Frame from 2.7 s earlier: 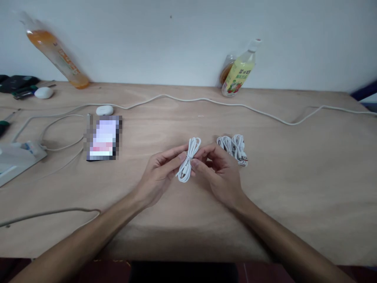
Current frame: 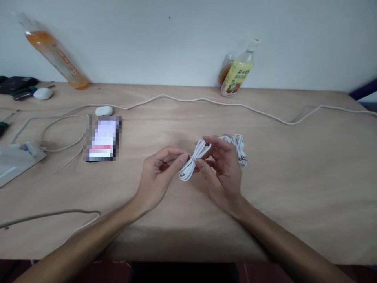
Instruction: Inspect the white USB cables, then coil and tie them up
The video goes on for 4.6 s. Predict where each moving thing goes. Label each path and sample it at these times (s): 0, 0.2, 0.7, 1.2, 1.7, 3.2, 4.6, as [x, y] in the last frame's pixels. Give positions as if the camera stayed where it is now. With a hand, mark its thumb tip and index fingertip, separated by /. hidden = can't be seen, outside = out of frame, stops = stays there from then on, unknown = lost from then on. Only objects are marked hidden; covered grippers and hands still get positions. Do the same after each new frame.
coiled white USB cable: [194, 160] [196, 158] [194, 155] [185, 150] [183, 152] [242, 142] [237, 148]
left hand: [195, 155]/[191, 158] [197, 160]/[195, 153] [195, 161]/[195, 147] [184, 148]/[180, 137] [182, 148]/[179, 132] [185, 151]/[188, 141] [186, 152]/[187, 145]
right hand: [192, 159]/[202, 141] [193, 160]/[205, 141] [203, 150]/[201, 144] [194, 154]/[197, 154] [187, 161]/[191, 157] [239, 137]/[250, 151] [238, 128]/[243, 143]

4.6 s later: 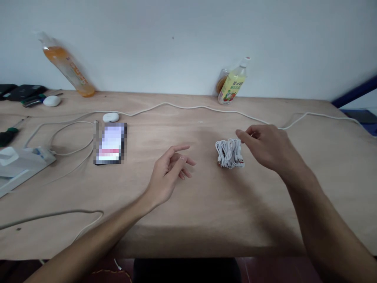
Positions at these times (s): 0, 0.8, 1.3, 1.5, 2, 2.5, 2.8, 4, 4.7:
coiled white USB cable: [235, 151] [235, 151] [235, 151] [235, 151] [217, 153] [195, 157] [190, 157] stops
bunch of coiled white cables: [229, 154] [229, 154] [229, 154] [229, 154] [212, 155] [188, 159] [183, 158] [186, 156] [186, 157]
left hand: [190, 154]/[190, 148] [185, 155]/[189, 162] [189, 154]/[192, 157] [190, 154]/[193, 155] [193, 158]/[196, 152] [179, 154]/[183, 154] [176, 152]/[178, 153] [177, 151]/[178, 153] [179, 152]/[176, 154]
right hand: [235, 133]/[240, 146] [179, 175]/[171, 169] [249, 133]/[247, 141] [240, 140]/[242, 149] [213, 148]/[217, 153] [197, 150]/[198, 156] [194, 151]/[191, 154] [198, 152]/[197, 159] [200, 153]/[199, 164]

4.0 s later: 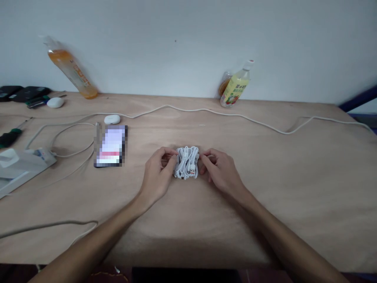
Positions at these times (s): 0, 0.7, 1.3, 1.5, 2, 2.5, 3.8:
coiled white USB cable: [192, 161] [192, 162] [190, 161] [188, 160] [188, 160] [188, 160] [173, 156]
left hand: [178, 156]/[178, 157] [180, 157]/[177, 158] [180, 158]/[178, 160] [180, 159]/[176, 160] [175, 157]/[172, 161] [167, 156]/[162, 162] [174, 156]/[174, 164]
right hand: [200, 156]/[198, 163] [202, 157]/[200, 169] [196, 159]/[193, 169] stops

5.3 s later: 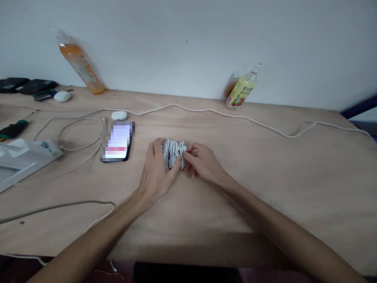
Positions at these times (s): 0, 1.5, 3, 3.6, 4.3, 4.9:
small white twist tie: [208, 125] [208, 125] [207, 157] [219, 160] [216, 164] [220, 162]
left hand: [177, 156]/[166, 141] [219, 193]/[215, 197] [201, 158]/[202, 165] [205, 165]/[210, 164] [214, 163]/[208, 175] [209, 168]/[212, 169]
right hand: [182, 156]/[185, 156] [207, 125]/[206, 127] [208, 160]/[205, 164] [213, 162]/[216, 168] [224, 175]/[209, 176] [216, 163]/[220, 173]

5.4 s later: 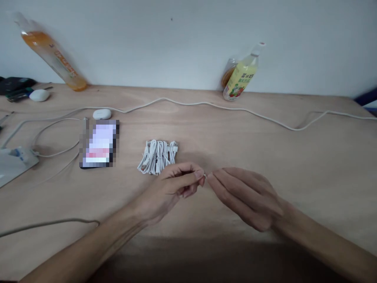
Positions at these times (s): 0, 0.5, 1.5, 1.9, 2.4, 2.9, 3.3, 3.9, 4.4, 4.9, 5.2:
small white twist tie: [206, 175] [205, 172] [199, 166] [196, 167] [193, 163] [201, 125] [203, 127] [202, 125] stops
left hand: [205, 173]/[201, 186] [196, 170]/[201, 180] [196, 165]/[193, 180] [190, 167]/[193, 177] [192, 159]/[191, 172] [191, 173]/[192, 184] [196, 176]/[195, 184] [200, 185]/[196, 190] stops
right hand: [223, 193]/[199, 191] [204, 167]/[210, 183] [202, 166]/[201, 174] [195, 166]/[199, 175] [204, 165]/[195, 167] [203, 126]/[202, 131] [207, 124]/[204, 127] [204, 127]/[202, 127] [203, 125]/[202, 126] [205, 121]/[203, 124] [207, 119]/[205, 121]

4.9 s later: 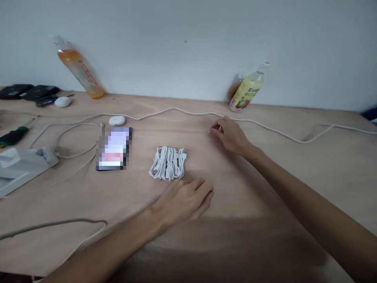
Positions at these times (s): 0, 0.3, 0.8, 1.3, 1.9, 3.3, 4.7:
coiled white USB cable: [181, 161] [181, 161] [181, 161] [181, 161] [180, 162] [214, 169] [210, 174]
left hand: [210, 193]/[205, 197] [210, 193]/[205, 196] [210, 194]/[206, 196] [210, 194]/[206, 197] [217, 205]/[204, 214] [212, 172]/[215, 184] [222, 183]/[211, 181]
right hand: [212, 130]/[211, 132] [215, 128]/[213, 129] [211, 133]/[210, 135] [213, 129]/[212, 131] [177, 156]/[192, 168] [211, 170]/[208, 174] [215, 170]/[208, 164]

